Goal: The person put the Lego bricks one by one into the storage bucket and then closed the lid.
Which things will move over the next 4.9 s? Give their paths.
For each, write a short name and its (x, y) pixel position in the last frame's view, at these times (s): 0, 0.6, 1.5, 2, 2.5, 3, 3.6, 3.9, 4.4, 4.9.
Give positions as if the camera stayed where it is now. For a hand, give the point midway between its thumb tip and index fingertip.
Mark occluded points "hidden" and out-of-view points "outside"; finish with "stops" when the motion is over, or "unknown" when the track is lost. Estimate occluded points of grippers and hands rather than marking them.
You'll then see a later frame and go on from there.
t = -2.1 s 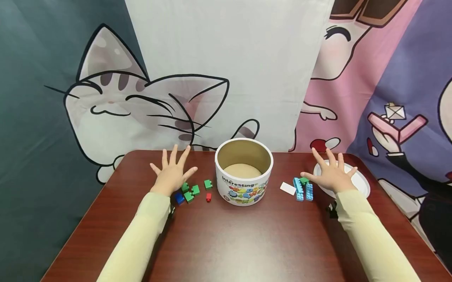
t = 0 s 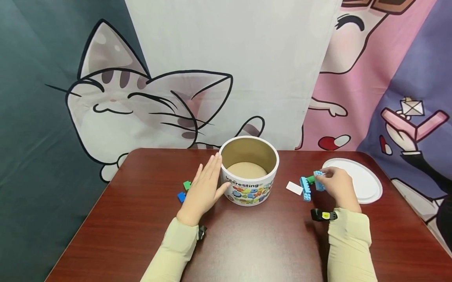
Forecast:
long light blue brick: (319, 181) (300, 166) (270, 152) (250, 154) (252, 171) stops
right hand: (319, 175) (302, 159) (269, 146) (247, 149) (257, 143) (290, 151) (311, 171) (314, 178) stops

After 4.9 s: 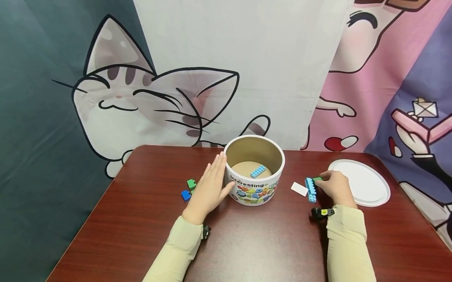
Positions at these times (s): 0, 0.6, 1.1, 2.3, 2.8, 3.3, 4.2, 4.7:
small green brick: (317, 181) (319, 174) (306, 163) (265, 152) (241, 171) hidden hidden hidden
right hand: (320, 180) (320, 173) (308, 160) (266, 151) (256, 146) (284, 149) (310, 180) (310, 184)

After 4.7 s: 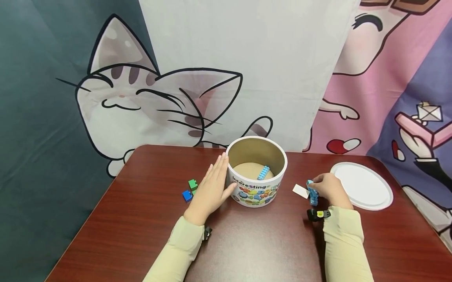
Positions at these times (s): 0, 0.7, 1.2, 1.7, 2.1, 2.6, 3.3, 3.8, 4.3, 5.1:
long light blue brick: (311, 189) (311, 185) (311, 179) (304, 168) (301, 160) (290, 151) (255, 156) (249, 171) stops
right hand: (312, 186) (314, 182) (313, 174) (307, 162) (304, 154) (293, 149) (255, 154) (260, 144) (290, 153) (298, 189)

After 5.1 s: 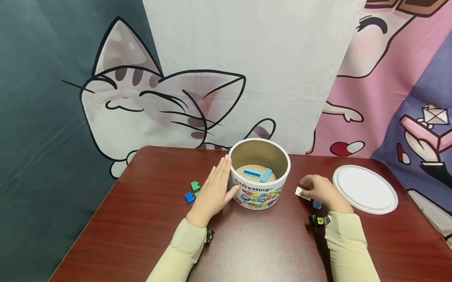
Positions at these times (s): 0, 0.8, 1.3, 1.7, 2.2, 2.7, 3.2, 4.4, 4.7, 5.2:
white brick: (303, 193) (300, 191) (298, 185) (297, 177) (301, 168) (296, 162) (273, 158) (256, 169) stops
right hand: (301, 191) (300, 193) (298, 186) (298, 177) (300, 167) (297, 161) (272, 157) (283, 150) (297, 164) (309, 194)

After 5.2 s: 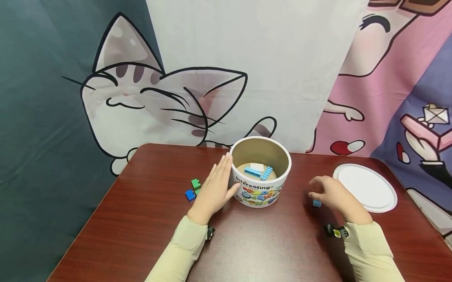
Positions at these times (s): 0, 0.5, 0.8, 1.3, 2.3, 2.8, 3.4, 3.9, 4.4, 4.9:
small light blue brick: (317, 203) (316, 202) (316, 201) (313, 198) (300, 167) (287, 152) (266, 151) (256, 166) stops
right hand: (310, 192) (315, 202) (316, 202) (313, 200) (299, 168) (288, 153) (266, 152) (268, 146) (280, 150) (282, 157)

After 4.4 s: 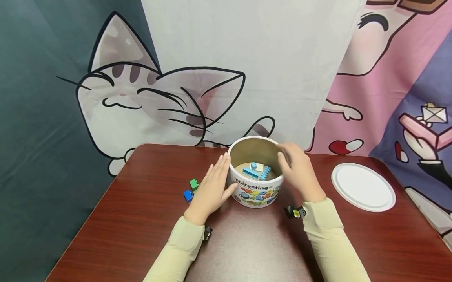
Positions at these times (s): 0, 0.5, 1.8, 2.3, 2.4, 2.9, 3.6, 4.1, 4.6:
small green brick: (194, 184) hidden (195, 183) (195, 181) (197, 179) (206, 176) (220, 173) (232, 164) (242, 154)
left hand: (233, 172) (224, 166) (193, 183) (195, 181) (196, 180) (206, 176) (221, 175) (231, 164) (242, 153)
right hand: (278, 150) (280, 157) stops

